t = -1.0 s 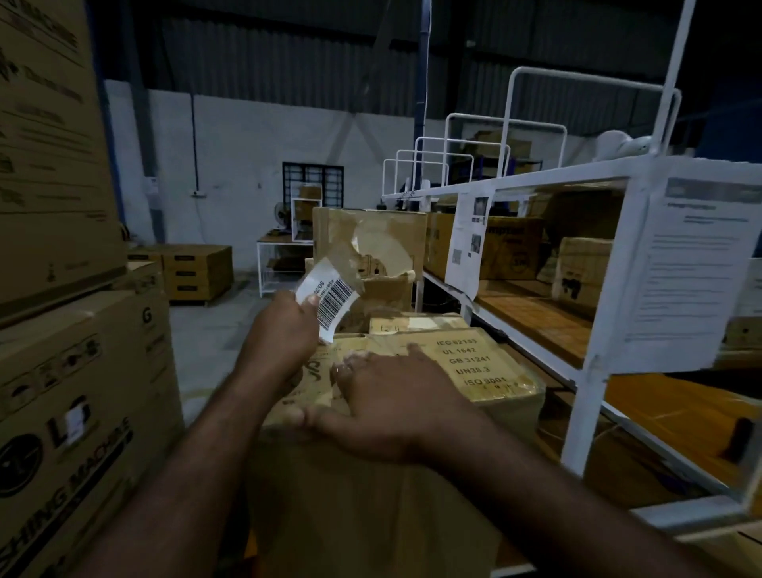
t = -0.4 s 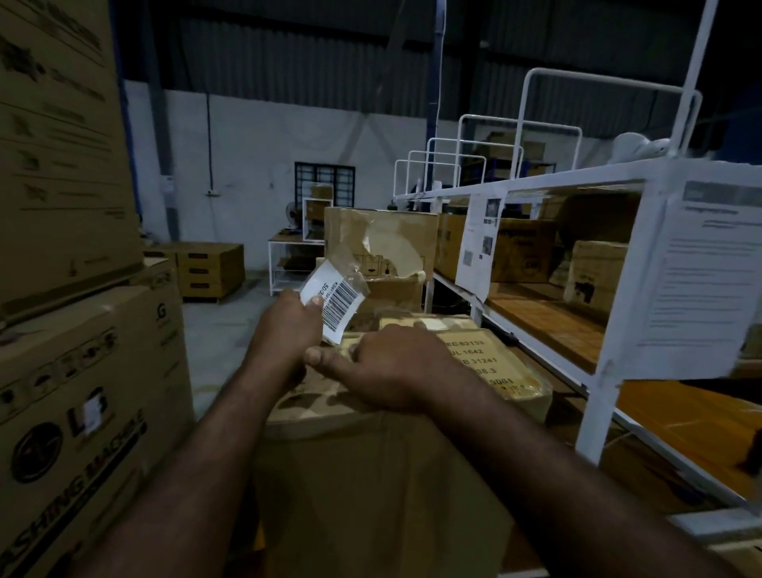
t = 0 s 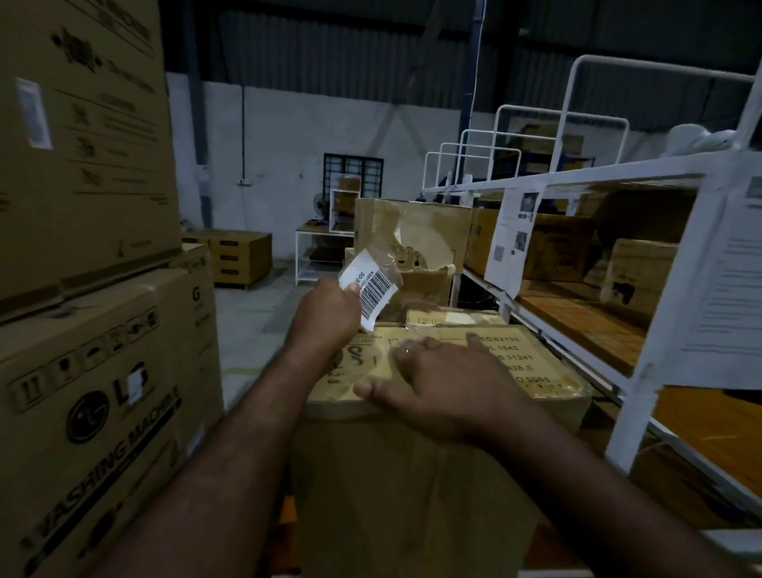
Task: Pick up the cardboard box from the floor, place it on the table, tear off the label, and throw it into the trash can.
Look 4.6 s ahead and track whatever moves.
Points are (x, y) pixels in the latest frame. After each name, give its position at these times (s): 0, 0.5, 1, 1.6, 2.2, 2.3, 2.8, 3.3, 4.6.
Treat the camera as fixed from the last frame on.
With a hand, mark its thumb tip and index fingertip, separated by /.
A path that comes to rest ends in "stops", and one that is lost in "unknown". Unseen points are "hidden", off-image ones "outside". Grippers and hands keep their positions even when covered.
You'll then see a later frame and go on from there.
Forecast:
right hand: (356, 376)/(386, 354) (355, 395)/(386, 362) (352, 434)/(364, 361) (359, 360)/(377, 343) (357, 369)/(389, 353) (337, 357)/(394, 368) (355, 423)/(372, 365) (335, 386)/(371, 373) (365, 424)/(415, 340)

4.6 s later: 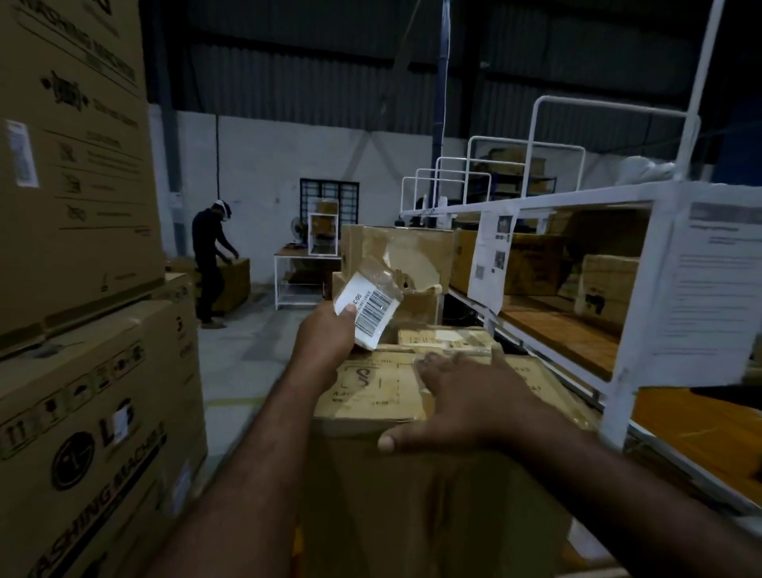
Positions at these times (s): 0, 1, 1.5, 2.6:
white barcode label with clear tape: (367, 309) (329, 332) (226, 491) outside
left hand: (346, 302)/(347, 306) (312, 330)/(309, 328) (203, 548)/(179, 519) unknown
right hand: (383, 439)/(417, 359) (361, 318)/(371, 302) (277, 448)/(283, 441) outside

